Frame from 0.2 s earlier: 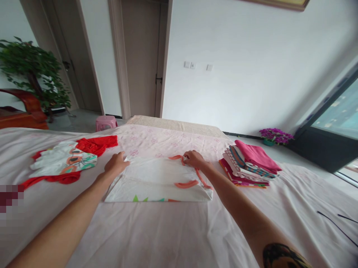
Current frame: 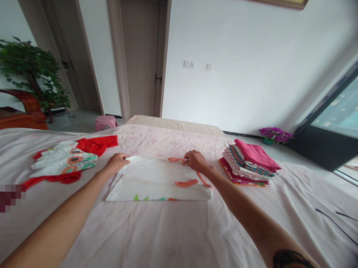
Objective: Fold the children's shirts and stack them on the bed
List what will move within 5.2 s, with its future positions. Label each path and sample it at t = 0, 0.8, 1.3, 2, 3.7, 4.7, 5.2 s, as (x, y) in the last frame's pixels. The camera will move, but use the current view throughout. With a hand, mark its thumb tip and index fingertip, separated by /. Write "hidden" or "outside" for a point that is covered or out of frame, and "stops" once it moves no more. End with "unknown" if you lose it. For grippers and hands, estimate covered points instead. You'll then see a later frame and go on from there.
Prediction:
white printed shirt with orange trim: (159, 179) (159, 184) (159, 184) (162, 186) (162, 187) (181, 185) (182, 185)
left hand: (130, 162)/(130, 158) (119, 174)/(123, 173) (114, 174)/(119, 178) (150, 174)/(152, 173) unknown
right hand: (189, 161)/(186, 160) (196, 175)/(191, 177) (199, 179)/(192, 180) (176, 180)/(173, 173) (190, 183)/(191, 172) stops

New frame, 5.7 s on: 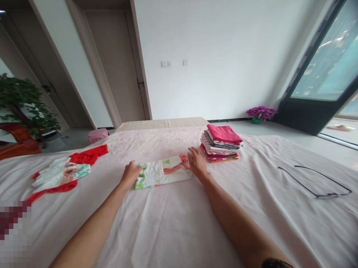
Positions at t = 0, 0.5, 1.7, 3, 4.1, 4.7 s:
right hand: (189, 155)/(188, 150) (193, 160)/(188, 157) (191, 161)/(186, 159) (167, 172)/(164, 165) (165, 180)/(165, 181) (162, 172)/(163, 172)

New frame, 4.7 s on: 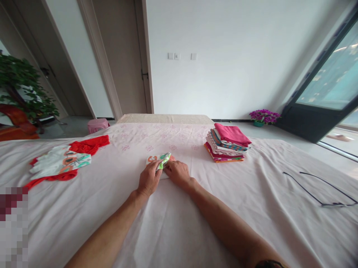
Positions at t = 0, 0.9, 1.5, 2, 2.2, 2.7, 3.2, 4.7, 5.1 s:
left hand: (160, 167)/(164, 160) (169, 178)/(171, 164) (166, 173)/(170, 165) (165, 173)/(169, 166) (164, 171)/(169, 165) (164, 171)/(168, 164) (164, 171)/(168, 165) (171, 178)/(172, 166) (172, 180)/(174, 169)
right hand: (166, 168)/(167, 169) (174, 177)/(175, 178) (172, 178)/(173, 176) (176, 171)/(175, 171) (173, 173)/(179, 174) (171, 172)/(173, 172) (170, 171)/(172, 167) (175, 169)/(172, 159) (176, 161)/(173, 158)

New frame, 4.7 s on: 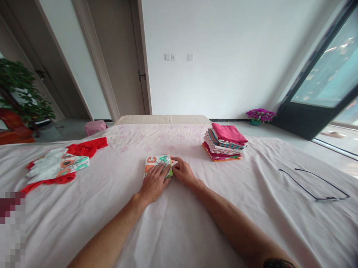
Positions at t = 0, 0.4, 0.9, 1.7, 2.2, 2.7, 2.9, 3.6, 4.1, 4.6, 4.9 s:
left hand: (170, 178)/(171, 166) (171, 180)/(173, 169) (156, 169)/(156, 160) (158, 166)/(157, 163) (155, 163)/(160, 158) (153, 160)/(156, 155) (152, 159)/(158, 155) (155, 162)/(157, 156) (154, 165)/(153, 161) (159, 170)/(159, 172) (159, 165)/(158, 167)
right hand: (174, 169)/(171, 159) (175, 161)/(171, 158) (164, 177)/(163, 163) (167, 170)/(165, 168) (169, 164)/(166, 158) (174, 156)/(165, 160) (176, 154)/(163, 163) (174, 157)/(171, 154) (171, 172)/(170, 163) (177, 166)/(174, 159) (176, 167)/(176, 166)

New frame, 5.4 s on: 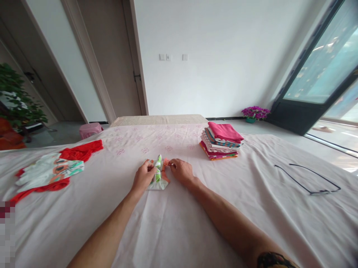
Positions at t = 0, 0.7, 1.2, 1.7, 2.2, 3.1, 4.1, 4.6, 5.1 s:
white printed shirt with orange trim: (158, 173) (158, 174) (156, 173) (154, 172) (153, 172) (153, 171) (155, 169) (161, 176) (167, 166)
left hand: (157, 168)/(155, 169) (157, 173)/(159, 171) (166, 189)/(163, 172) (166, 181)/(161, 175) (159, 182)/(160, 173) (161, 180)/(160, 171) (163, 178)/(165, 171) (152, 165)/(155, 165) (141, 168)/(143, 166)
right hand: (172, 166)/(169, 165) (171, 169)/(172, 175) (166, 171)/(165, 175) (166, 173)/(164, 173) (166, 174)/(163, 173) (166, 176)/(166, 170) (160, 166)/(162, 171) (166, 168)/(167, 165) (171, 156)/(172, 155)

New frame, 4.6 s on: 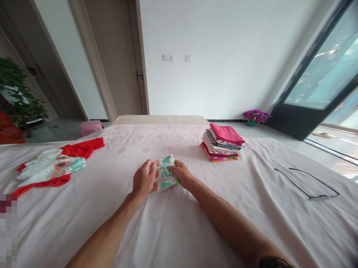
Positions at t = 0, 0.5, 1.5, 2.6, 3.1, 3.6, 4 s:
white printed shirt with orange trim: (163, 175) (170, 166) (225, 129) (228, 130) (226, 130) (224, 130) (226, 131)
left hand: (154, 165)/(157, 165) (142, 167)/(144, 165) (146, 168)/(148, 168) stops
right hand: (167, 168)/(168, 165) (174, 156)/(174, 155) (230, 124)/(232, 122) (234, 123)/(236, 118) unknown

